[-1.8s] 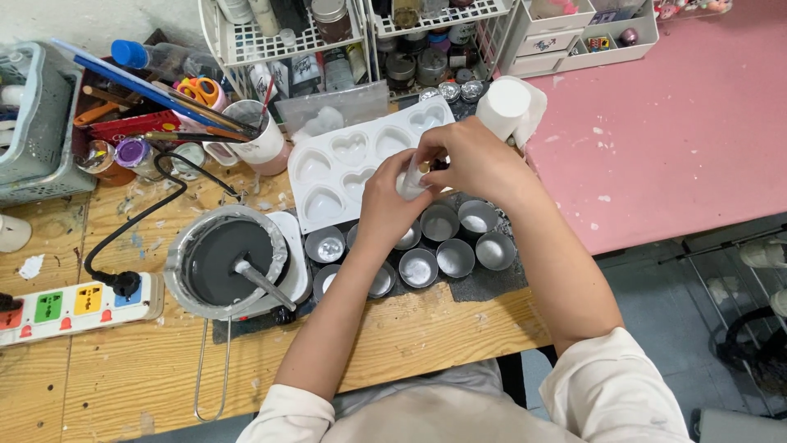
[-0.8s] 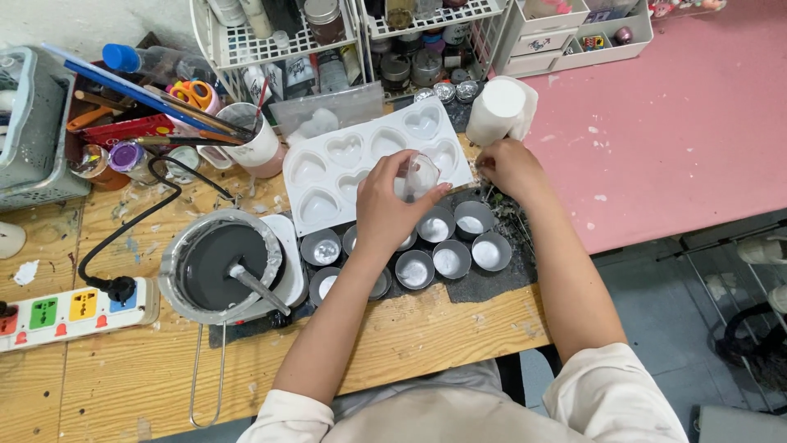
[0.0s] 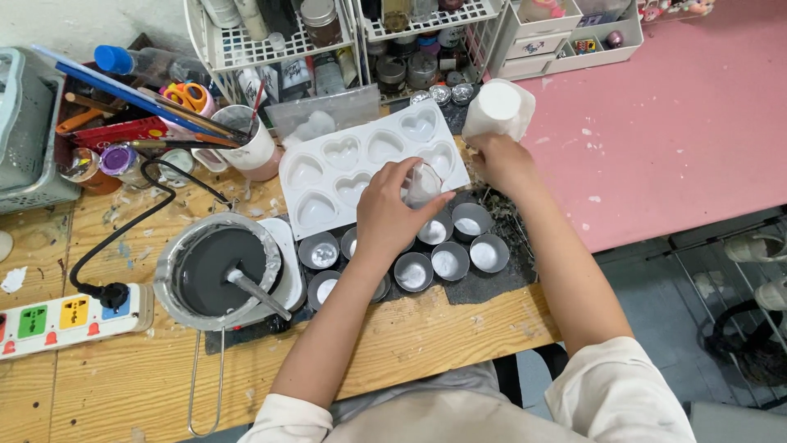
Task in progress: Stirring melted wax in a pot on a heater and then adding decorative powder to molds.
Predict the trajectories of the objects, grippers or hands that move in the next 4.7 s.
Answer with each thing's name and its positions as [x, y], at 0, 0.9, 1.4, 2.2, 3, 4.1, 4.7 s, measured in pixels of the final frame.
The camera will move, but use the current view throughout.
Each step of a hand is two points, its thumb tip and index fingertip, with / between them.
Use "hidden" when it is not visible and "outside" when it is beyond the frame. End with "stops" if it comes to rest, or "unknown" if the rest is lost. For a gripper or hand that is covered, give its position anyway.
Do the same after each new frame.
white tissue roll: [494, 111] [494, 111] [484, 112] [478, 123] [479, 122] [492, 110] [492, 110]
right hand: [476, 155]/[468, 142] [461, 149]/[466, 138] [481, 126]/[521, 95] [496, 151]/[497, 137] [486, 146]/[501, 138] [517, 157]/[523, 134] [488, 162]/[500, 146]

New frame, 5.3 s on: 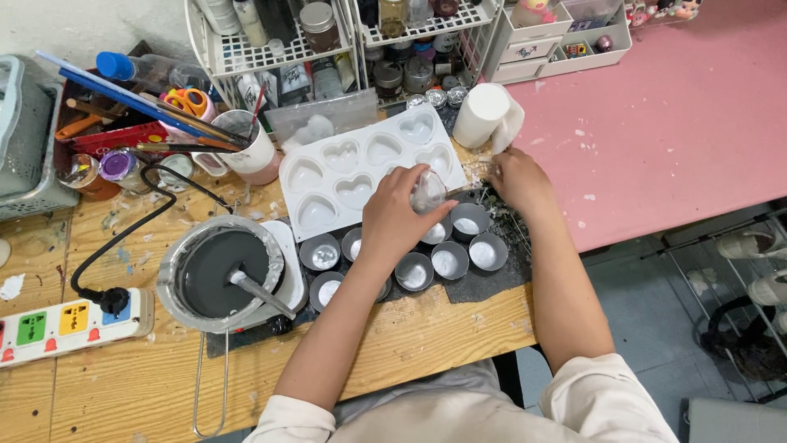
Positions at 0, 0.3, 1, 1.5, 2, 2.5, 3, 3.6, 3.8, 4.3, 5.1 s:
right hand: [489, 175]/[494, 162] [487, 169]/[490, 162] [448, 175]/[451, 163] [492, 168]/[498, 151] [476, 185]/[476, 175] [477, 157]/[481, 145] [477, 156]/[478, 144] [478, 172]/[483, 168] [465, 161]/[471, 149] [483, 174]/[489, 157] [470, 156]/[477, 140]

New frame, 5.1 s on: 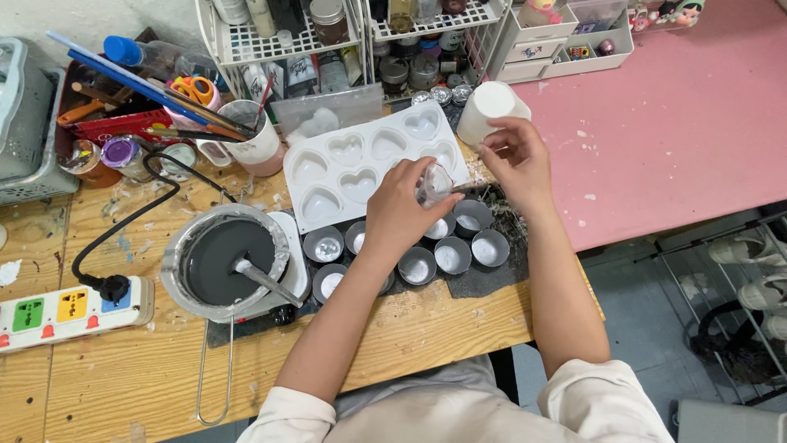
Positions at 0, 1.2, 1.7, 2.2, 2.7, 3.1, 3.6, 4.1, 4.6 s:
left hand: [460, 202]/[433, 163] [464, 200]/[436, 162] [463, 200]/[436, 162] [463, 198]/[435, 162] [464, 198]/[436, 160] [463, 199]/[436, 161] [462, 197]/[435, 160] [461, 201]/[437, 162] [421, 163]/[426, 157]
right hand: [475, 154]/[482, 138] [486, 178]/[491, 173] [496, 169]/[501, 161] [492, 175]/[500, 167] [510, 185]/[506, 175] [511, 190]/[507, 183] [510, 183]/[510, 171] [461, 172]/[458, 156] [481, 186]/[482, 174]

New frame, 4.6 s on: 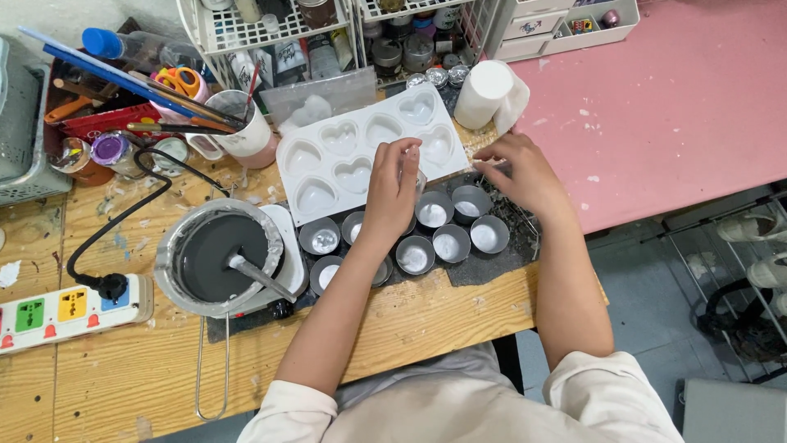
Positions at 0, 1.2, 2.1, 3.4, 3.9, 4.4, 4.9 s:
small clear plastic cup: [416, 175] [409, 163] [406, 183] [406, 185] [408, 189] [421, 195] [421, 196]
small black wax piece: hidden hidden hidden [488, 173] [483, 148] [427, 188] hidden
left hand: [414, 152]/[419, 145] [440, 167]/[414, 155] [434, 187]/[409, 176] [435, 192]/[409, 179] [436, 196]/[409, 179] [453, 215]/[410, 163] [445, 209]/[414, 166]
right hand: [477, 174]/[478, 161] [508, 197]/[518, 185] [531, 215]/[541, 201] [494, 185]/[491, 169] [496, 158]/[494, 148] [459, 196]/[435, 178] [447, 195]/[436, 174]

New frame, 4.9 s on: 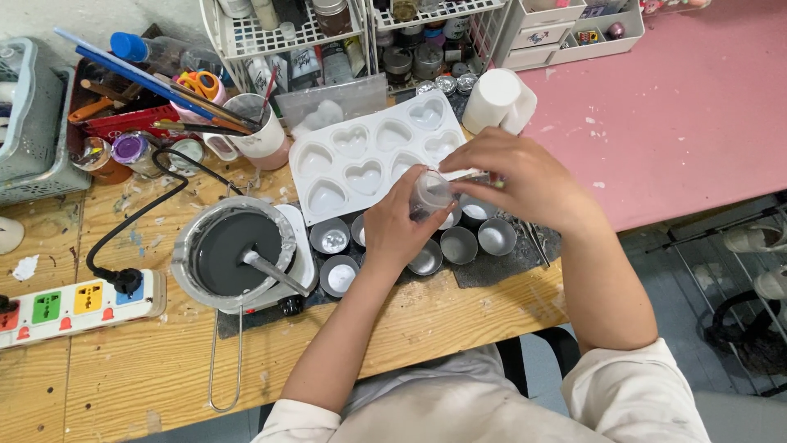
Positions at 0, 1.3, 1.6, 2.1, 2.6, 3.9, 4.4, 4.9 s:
right hand: [456, 193]/[445, 173] [489, 140]/[490, 126] [478, 163]/[473, 155] [503, 189]/[501, 177] [494, 185]/[503, 180] [453, 193]/[454, 178] [489, 192]/[486, 183] [482, 189]/[489, 181]

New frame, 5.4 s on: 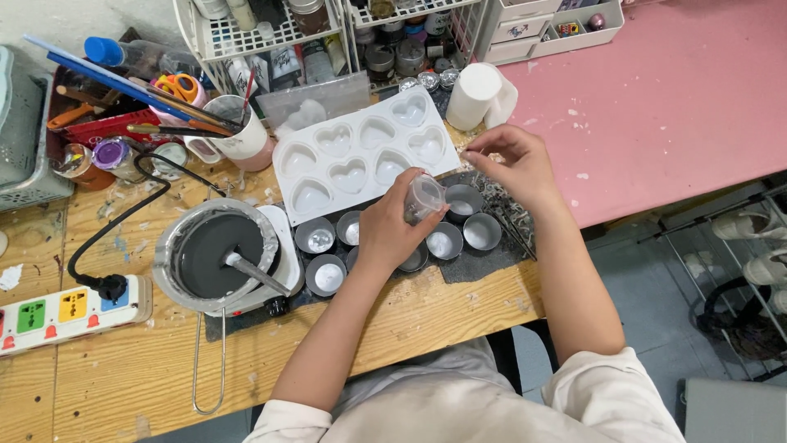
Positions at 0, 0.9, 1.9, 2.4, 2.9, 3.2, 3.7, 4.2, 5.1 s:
right hand: [471, 159]/[474, 148] [478, 186]/[481, 174] [488, 178]/[492, 169] [492, 178]/[496, 171] [476, 168]/[490, 158] [463, 159]/[467, 151] [465, 185]/[468, 182] [464, 183]/[470, 175] [455, 201]/[443, 184]

